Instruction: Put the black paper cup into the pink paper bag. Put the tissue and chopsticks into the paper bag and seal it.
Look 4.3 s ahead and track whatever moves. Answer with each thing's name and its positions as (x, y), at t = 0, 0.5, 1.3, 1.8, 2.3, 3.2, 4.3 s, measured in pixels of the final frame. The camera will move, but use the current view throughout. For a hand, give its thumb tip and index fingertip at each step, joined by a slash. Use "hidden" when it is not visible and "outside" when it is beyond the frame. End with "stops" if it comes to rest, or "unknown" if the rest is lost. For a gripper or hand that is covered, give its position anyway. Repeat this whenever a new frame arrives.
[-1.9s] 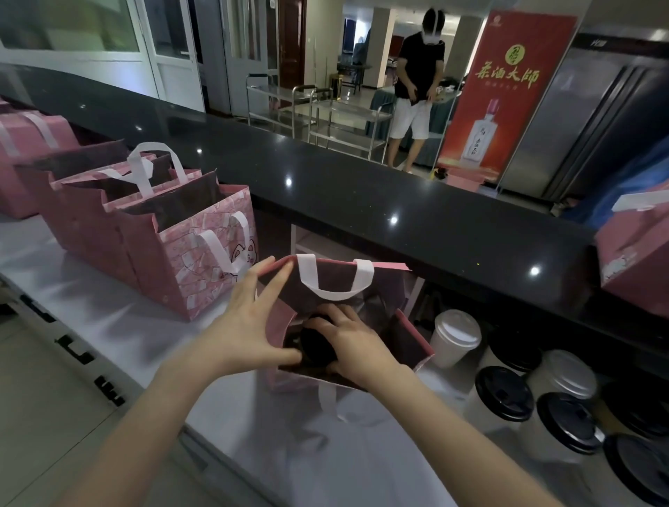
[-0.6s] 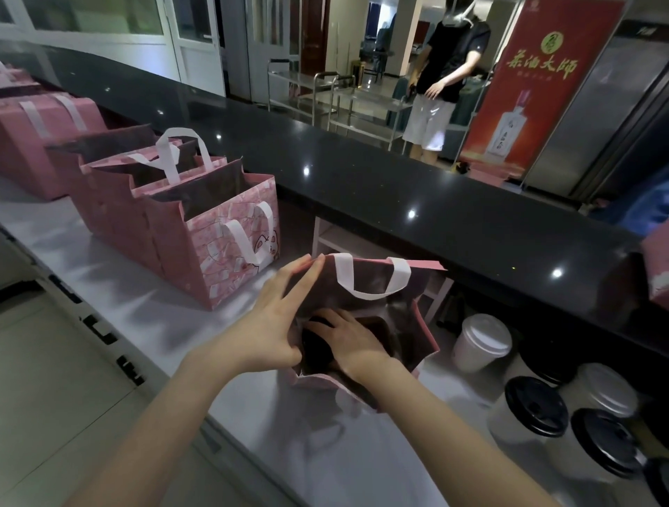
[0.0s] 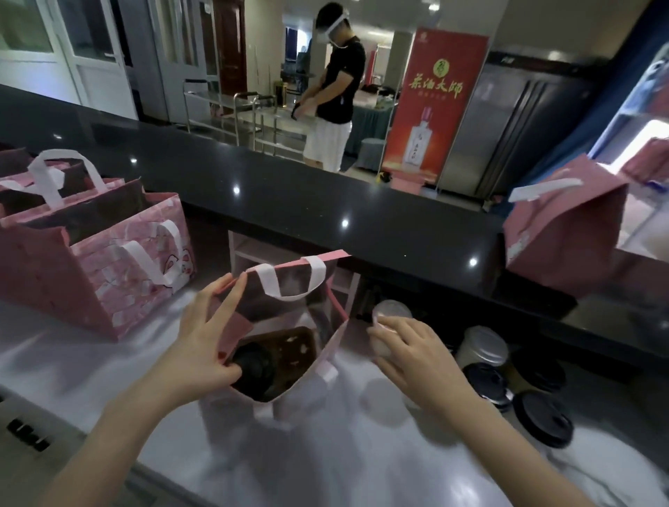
pink paper bag with white handles: (280, 340) (300, 351) (288, 363) (278, 355) (266, 334) (250, 298) (239, 319)
white paper cup with black lid: (421, 377) (425, 381) (303, 350) (295, 358) (278, 336) (270, 317) (266, 305)
left hand: (237, 365)/(241, 276) (245, 388)/(250, 289) (235, 378)/(236, 275) (226, 379)/(221, 269) (214, 363)/(222, 252) (214, 340)/(210, 241) (225, 291)/(208, 251)
right hand: (373, 360)/(371, 331) (424, 399)/(421, 358) (312, 376)/(284, 322) (309, 368)/(285, 333) (297, 345)/(278, 306) (283, 321)/(267, 296) (305, 306)/(298, 292)

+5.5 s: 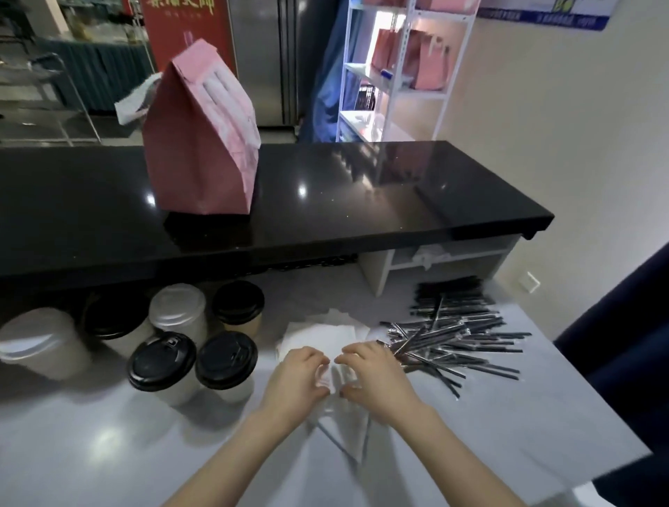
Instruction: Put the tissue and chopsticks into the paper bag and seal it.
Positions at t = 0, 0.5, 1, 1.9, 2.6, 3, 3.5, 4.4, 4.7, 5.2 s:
white tissue: (329, 361) (323, 361) (275, 318) outside outside outside stops
left hand: (326, 383)/(328, 359) (319, 356)/(320, 358) (278, 344)/(265, 296) outside outside outside outside (411, 361)/(404, 345) (398, 357)/(398, 348) (391, 356)/(400, 347)
right hand: (338, 391)/(334, 358) (331, 376)/(328, 356) (303, 304)/(295, 300) outside outside outside outside (424, 367)/(409, 333) (421, 357)/(418, 346) (427, 350)/(422, 343)

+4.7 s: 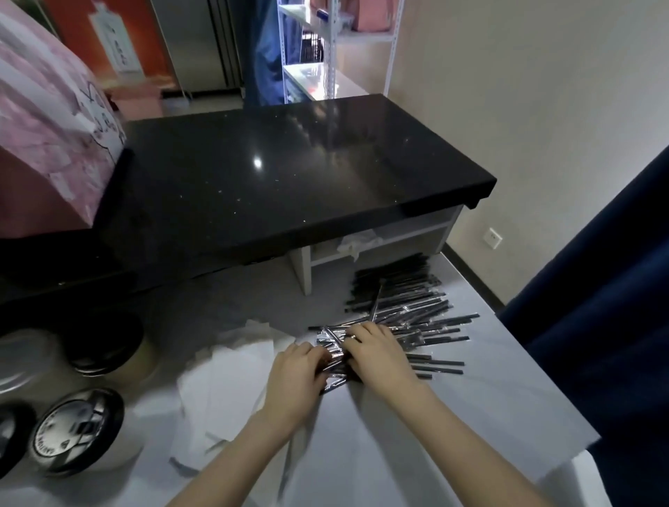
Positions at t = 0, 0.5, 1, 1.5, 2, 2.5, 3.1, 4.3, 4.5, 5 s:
wrapped black chopsticks: hidden (339, 361) (267, 363) outside hidden hidden hidden hidden hidden hidden
left hand: (325, 371)/(326, 359) (312, 374)/(323, 361) (241, 372)/(252, 362) outside unknown
right hand: (352, 366)/(349, 353) (356, 359)/(351, 350) (302, 355)/(298, 346) outside unknown

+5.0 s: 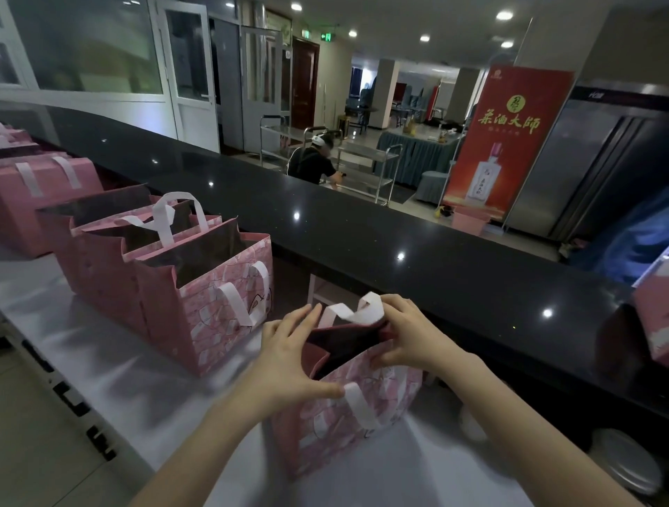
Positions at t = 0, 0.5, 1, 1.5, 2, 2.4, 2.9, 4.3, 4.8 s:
pink paper bag with white handles: (345, 389) (358, 395) (396, 451) (403, 486) (402, 490) (402, 482) (404, 486) (408, 491) (412, 483)
left hand: (345, 391)/(322, 300) (318, 360)/(333, 348) (346, 377)/(360, 375) (340, 418)/(369, 414) (356, 441)/(375, 427) (356, 413)/(363, 409) (381, 427)/(396, 424) (423, 435)/(420, 432) (366, 435)/(375, 415)
right hand: (370, 366)/(363, 306) (416, 357)/(406, 332) (470, 399)/(487, 381) (486, 454)/(489, 437) (491, 485)/(485, 451) (483, 453)/(490, 440) (489, 436)/(484, 435) (436, 431)/(431, 424) (500, 425)/(482, 406)

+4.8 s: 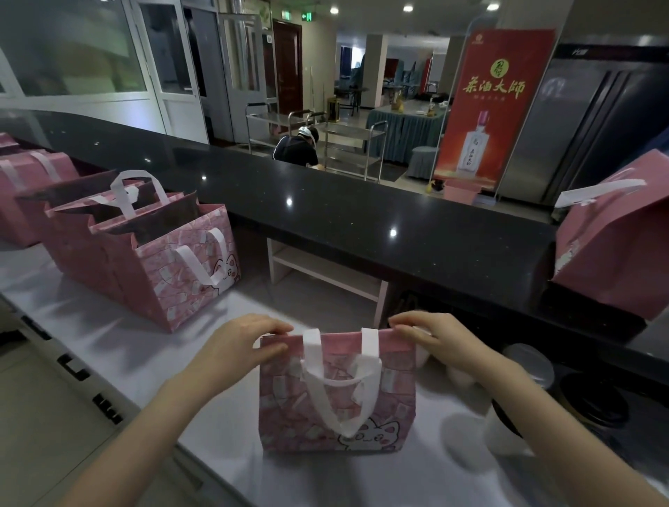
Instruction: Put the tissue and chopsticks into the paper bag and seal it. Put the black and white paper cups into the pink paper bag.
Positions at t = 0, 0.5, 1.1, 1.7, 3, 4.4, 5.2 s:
pink paper bag with white handles: (338, 391) (333, 383) (329, 381) (318, 382) (473, 217) (505, 211) (505, 211)
left hand: (283, 345)/(291, 331) (271, 346)/(275, 342) (309, 431)/(296, 381) (297, 460)/(272, 398) (447, 253)/(436, 197) (433, 252)/(436, 228) (129, 262)/(124, 247)
right hand: (394, 331)/(387, 322) (387, 321)/(383, 317) (345, 432)/(355, 388) (339, 455)/(370, 378) (495, 259)/(532, 210) (506, 261)/(534, 233) (171, 269)/(189, 243)

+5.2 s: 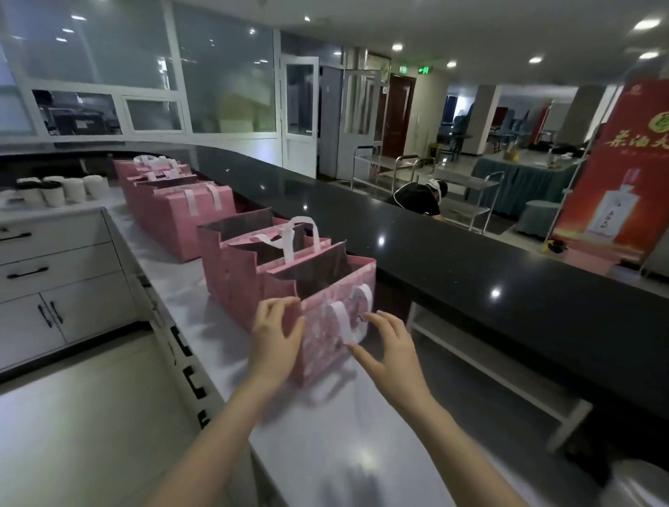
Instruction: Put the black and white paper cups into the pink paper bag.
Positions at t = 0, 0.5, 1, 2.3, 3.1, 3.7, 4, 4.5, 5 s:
white paper cup with black lid: hidden hidden hidden outside outside outside (498, 503) (465, 506) (482, 476)
pink paper bag with white handles: (322, 312) (327, 320) (372, 361) (497, 456) (513, 473) (516, 494) (532, 488) (528, 485) (532, 477)
left hand: (300, 320)/(298, 303) (290, 296)/(289, 275) (347, 332)/(337, 299) (503, 453)/(492, 399) (525, 492)/(506, 398) outside/(563, 442) outside/(547, 439) outside/(508, 417) outside/(502, 395)
right hand: (346, 342)/(363, 312) (310, 317)/(317, 309) (379, 387)/(386, 382) outside outside outside/(609, 478) outside/(510, 464) outside/(471, 473) outside/(492, 450)

